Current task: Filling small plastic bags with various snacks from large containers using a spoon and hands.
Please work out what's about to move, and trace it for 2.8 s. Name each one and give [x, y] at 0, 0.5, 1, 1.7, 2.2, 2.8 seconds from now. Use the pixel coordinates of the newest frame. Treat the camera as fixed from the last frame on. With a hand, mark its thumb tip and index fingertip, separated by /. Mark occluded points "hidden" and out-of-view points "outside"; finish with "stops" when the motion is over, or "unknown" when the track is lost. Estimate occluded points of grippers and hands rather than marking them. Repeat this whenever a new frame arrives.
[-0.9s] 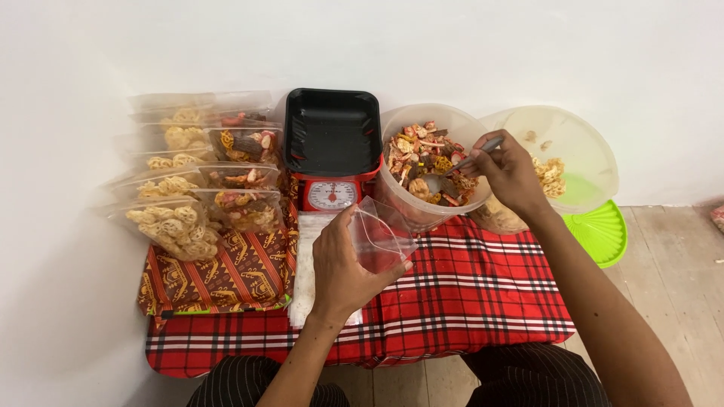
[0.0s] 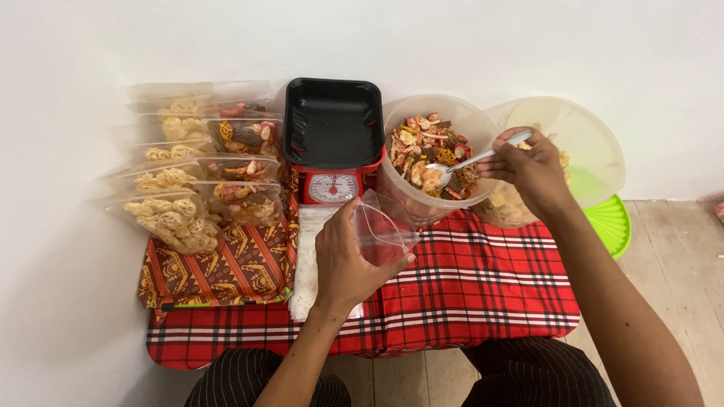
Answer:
metal spoon: [474, 159] [423, 209] [482, 166] [478, 171] [463, 175] [468, 168]
round tan snack piece: [428, 177] [384, 242] [372, 253] [376, 253] [376, 252] [375, 247]
right hand: [496, 141]/[500, 137] [437, 206]/[428, 188] [506, 153]/[507, 150] [502, 156]/[500, 151] [473, 165]/[472, 159] [489, 153]/[491, 149]

